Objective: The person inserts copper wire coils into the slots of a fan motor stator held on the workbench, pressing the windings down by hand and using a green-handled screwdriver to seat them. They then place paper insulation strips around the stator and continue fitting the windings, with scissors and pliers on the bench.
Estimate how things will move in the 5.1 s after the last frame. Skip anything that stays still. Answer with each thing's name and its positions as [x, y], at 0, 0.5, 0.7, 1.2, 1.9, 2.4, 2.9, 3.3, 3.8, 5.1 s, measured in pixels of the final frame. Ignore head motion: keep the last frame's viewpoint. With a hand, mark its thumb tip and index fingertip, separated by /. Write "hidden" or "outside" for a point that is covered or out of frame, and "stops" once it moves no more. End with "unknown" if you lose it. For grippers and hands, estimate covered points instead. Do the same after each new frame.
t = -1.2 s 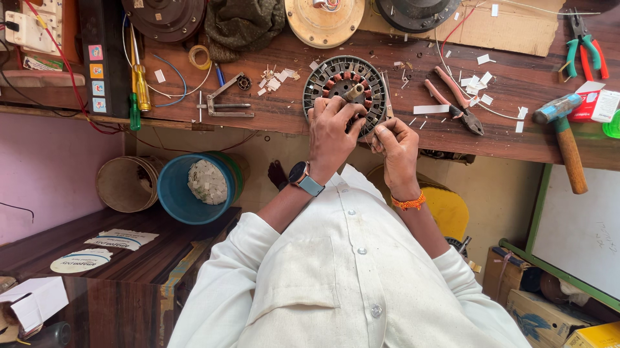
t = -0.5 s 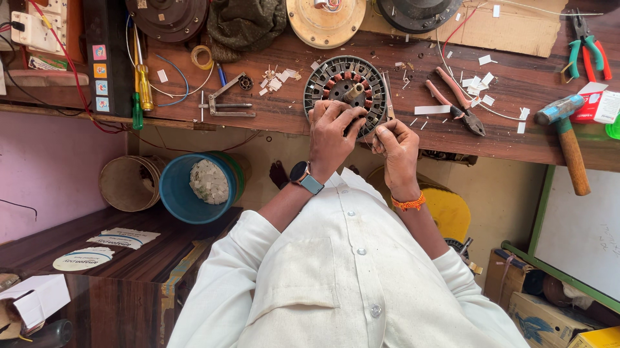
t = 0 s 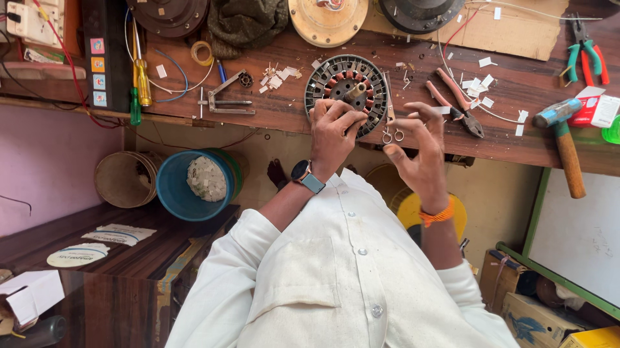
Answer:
round fan motor stator with copper windings: [347, 96] [346, 95] [345, 95] [347, 82] stops
left hand: [362, 121]/[365, 117] [362, 120]/[363, 117] [362, 119]/[364, 115] [365, 104]/[364, 98] [374, 97]/[371, 91] [376, 93]/[371, 87] [370, 92]/[369, 86] [370, 94]/[367, 91] [368, 97]/[366, 94] [375, 95]/[370, 93]
right hand: [380, 144]/[389, 128] [390, 145]/[400, 134] [381, 164]/[380, 146] [382, 109]/[385, 67] [366, 142]/[358, 121] [374, 98]/[374, 70] [386, 84]/[390, 61] [385, 98]/[385, 79] [386, 103]/[396, 87] [363, 95]/[365, 88]

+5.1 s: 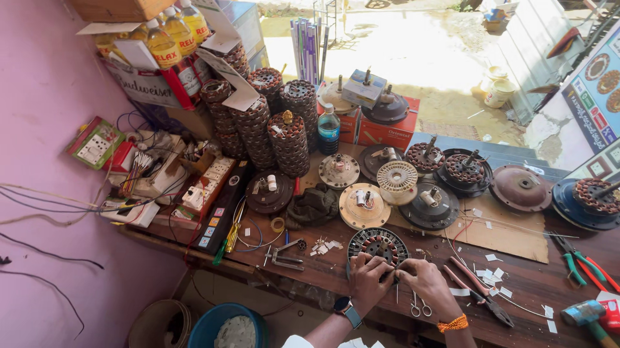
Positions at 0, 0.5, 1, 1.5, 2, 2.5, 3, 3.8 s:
thin copper wire strand: hidden hidden hidden [377, 313] [404, 317] [404, 300] [398, 292] [396, 287]
left hand: [400, 267]/[396, 265] [398, 273]/[398, 266] [360, 309]/[357, 304] [359, 299]/[357, 296] [390, 296]/[391, 286] [387, 290]/[387, 286] [389, 294]/[390, 265] [387, 295]/[391, 277]
right hand: [392, 269]/[394, 266] [563, 268]/[554, 273] [397, 313]/[395, 301] [391, 329]/[395, 327] [428, 330]/[425, 330] [434, 308]/[429, 310] [411, 290]/[409, 298] [402, 286]/[401, 296]

